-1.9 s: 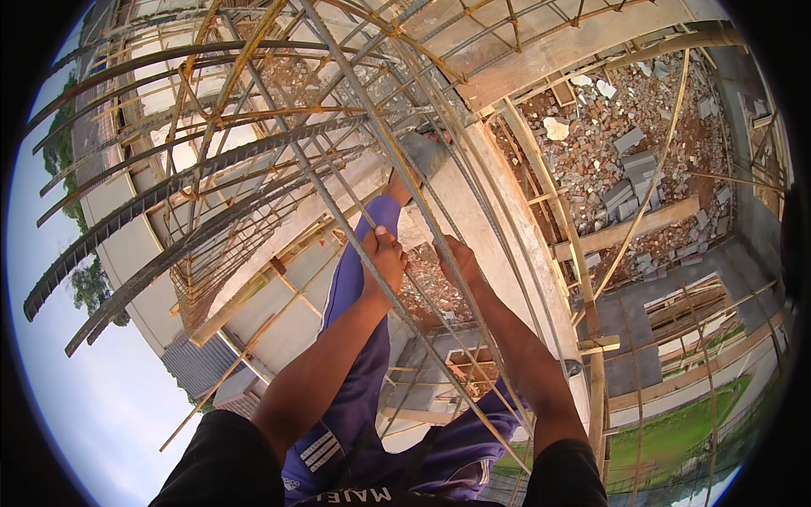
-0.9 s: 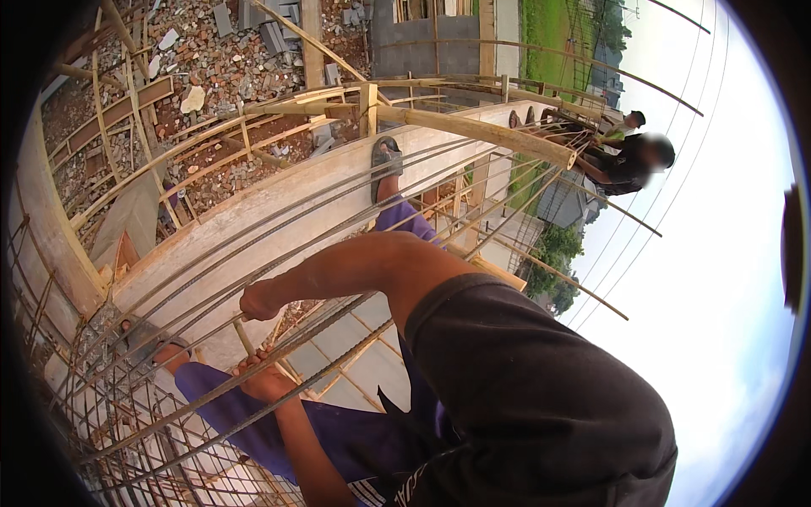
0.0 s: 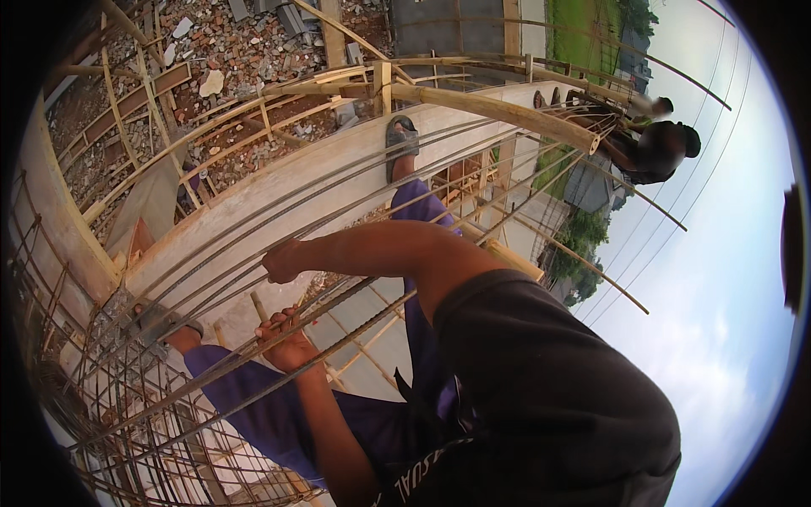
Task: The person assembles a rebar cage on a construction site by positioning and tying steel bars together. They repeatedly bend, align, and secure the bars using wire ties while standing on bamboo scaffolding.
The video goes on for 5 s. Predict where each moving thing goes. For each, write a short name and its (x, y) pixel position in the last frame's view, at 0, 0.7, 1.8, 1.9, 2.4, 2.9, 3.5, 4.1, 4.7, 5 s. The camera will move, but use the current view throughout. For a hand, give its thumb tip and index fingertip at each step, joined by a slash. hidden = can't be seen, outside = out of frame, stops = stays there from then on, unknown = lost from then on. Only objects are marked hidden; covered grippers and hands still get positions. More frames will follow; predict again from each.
long steel rebar rod: (285, 259) (327, 246) (355, 212) (353, 214) (327, 228) (277, 255) (326, 203) (326, 203) (326, 203) hidden
long steel rebar rod: (317, 302) (312, 293) (309, 334) (309, 339) (255, 365) (199, 358) (240, 321) hidden hidden hidden
left hand: (256, 329)/(271, 320) (219, 324)/(235, 307) (244, 383)/(262, 364) (243, 388)/(261, 370) (197, 404)/(208, 392) (157, 408)/(154, 390) (228, 451)/(227, 436) (199, 471)/(210, 448) (224, 421)/(220, 421) (240, 422)/(233, 422)
right hand: (268, 285)/(279, 273) (297, 270)/(317, 267) (293, 263)/(317, 261) (289, 268)/(313, 266) (247, 297)/(270, 293) (180, 353)/(201, 346) (299, 278)/(299, 257) (461, 241)/(474, 205) (468, 264)/(469, 250) (457, 266)/(459, 256)

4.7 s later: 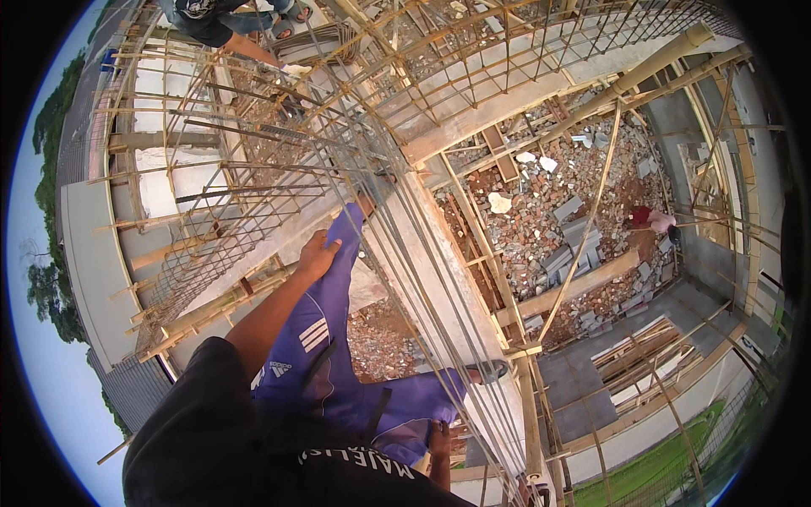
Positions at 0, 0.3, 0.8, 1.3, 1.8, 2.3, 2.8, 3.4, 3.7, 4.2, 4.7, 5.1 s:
left hand: (340, 242)/(325, 232) (346, 257)/(331, 246) (355, 293)/(324, 250) (330, 284)/(321, 270) (314, 286)/(316, 282) (312, 289)/(324, 292) (323, 273)/(328, 274) (328, 284)/(332, 285) (330, 284)/(333, 285) (325, 283)/(330, 285) stops
right hand: (436, 421)/(438, 423) (444, 410)/(444, 412) (429, 388)/(437, 383) (443, 411)/(450, 413) (528, 408)/(523, 401) (500, 420)/(502, 412) (488, 419)/(491, 410) (500, 419)/(499, 411) (503, 419)/(504, 410) (504, 419)/(502, 410) (502, 420)/(499, 414) (495, 421)/(492, 415)

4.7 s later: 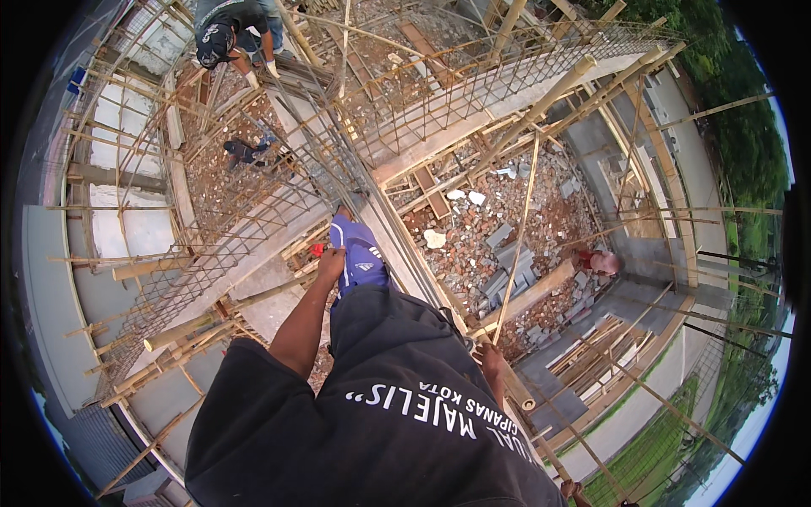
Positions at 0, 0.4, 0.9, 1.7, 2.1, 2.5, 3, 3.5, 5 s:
left hand: (343, 247)/(339, 253) (341, 247)/(337, 252) (337, 258)/(335, 264) (256, 205)/(265, 206) (239, 109)/(255, 117) (252, 111)/(252, 126) (251, 114)/(252, 124) (252, 104)/(254, 115) (231, 109)/(235, 117)
right hand: (485, 342)/(481, 343) (480, 344)/(475, 345) (494, 329)/(491, 330) (421, 152)/(425, 153) (315, 106)/(326, 119) (333, 121)/(359, 142) (337, 131)/(344, 148) (335, 125)/(341, 142) (326, 132)/(330, 143)

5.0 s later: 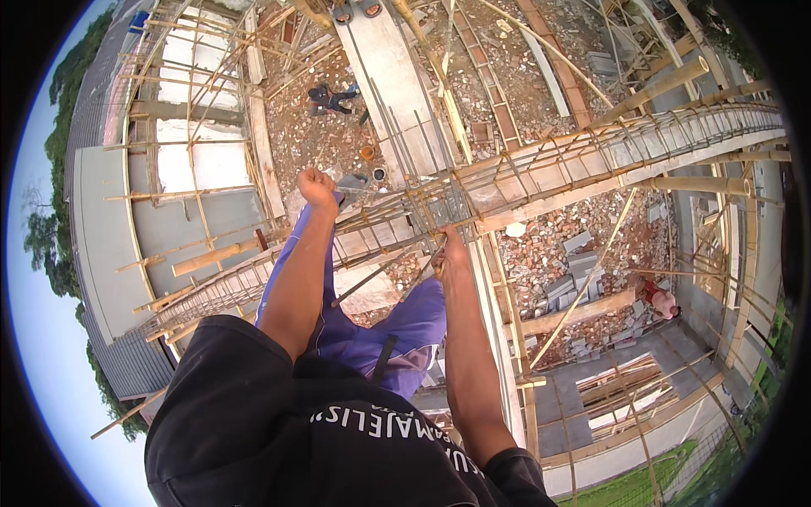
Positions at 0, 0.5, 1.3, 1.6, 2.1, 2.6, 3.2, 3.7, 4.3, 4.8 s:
left hand: (307, 169)/(314, 182) (313, 156)/(317, 170) (322, 186)/(335, 191) (348, 186)/(342, 199) (350, 210)/(345, 211) (344, 204)/(342, 207) (346, 196)/(340, 199) (343, 196)/(339, 198) (337, 192)/(335, 194) (340, 189)/(336, 192)
right hand: (441, 227)/(444, 240) (438, 223)/(436, 232) (427, 227)/(425, 234) (430, 237)/(429, 248) (428, 234)/(431, 248) (476, 286)/(457, 271) (435, 298)/(433, 280) (441, 292)/(448, 262) (446, 281)/(437, 265) (440, 297)/(452, 266)

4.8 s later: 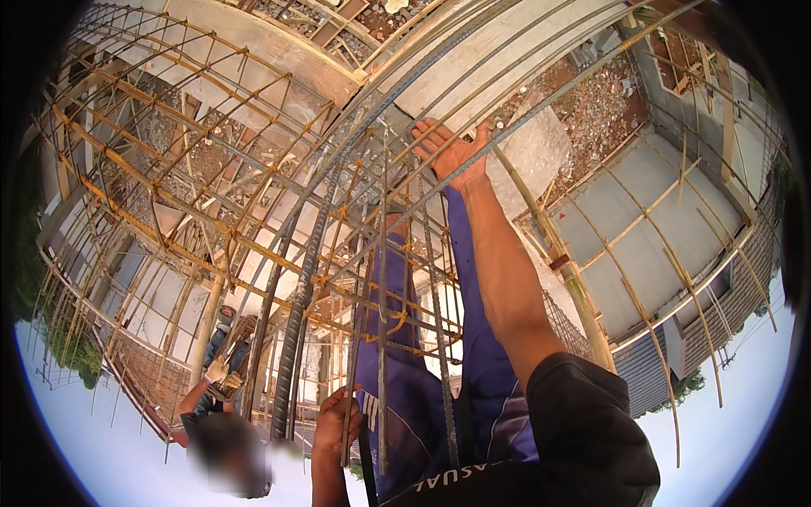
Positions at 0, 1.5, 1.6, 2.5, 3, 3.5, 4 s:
long steel rebar rod: (488, 112) (462, 138) (464, 138) (465, 131) (452, 123) stops
left hand: (350, 393)/(359, 386) (344, 397)/(353, 389) (342, 395)/(351, 387) (350, 389)/(344, 369) stops
right hand: (491, 123)/(426, 122) (434, 137)/(428, 129) (433, 137)/(428, 128) (432, 125)/(429, 122) (438, 104)/(437, 115) (456, 104)/(443, 123) (454, 102)/(442, 122)

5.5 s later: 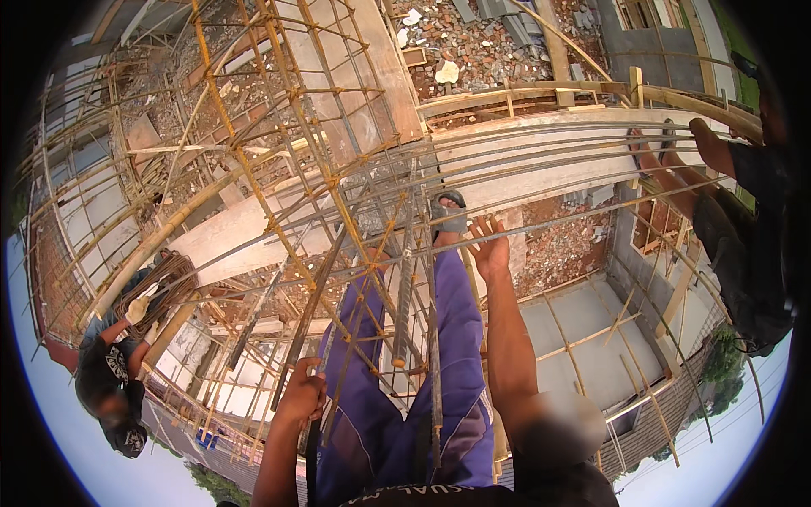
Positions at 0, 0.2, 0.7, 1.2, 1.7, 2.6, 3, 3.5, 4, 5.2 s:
left hand: (323, 377)/(321, 363) (325, 379)/(321, 364) (323, 374)/(327, 366) (323, 368)/(332, 367) (324, 368)/(335, 365) (324, 368)/(333, 365) (325, 367)/(331, 373) (327, 366)/(325, 377) (325, 362)/(325, 375) (324, 353)/(328, 351)
right hand: (499, 222)/(490, 218) (488, 254)/(487, 249) (454, 363)/(483, 343) (453, 357)/(483, 335) (452, 356)/(482, 336) (454, 355)/(481, 338) (456, 353)/(483, 337) (461, 350)/(486, 333) (461, 350)/(484, 333) (454, 315)/(457, 309)

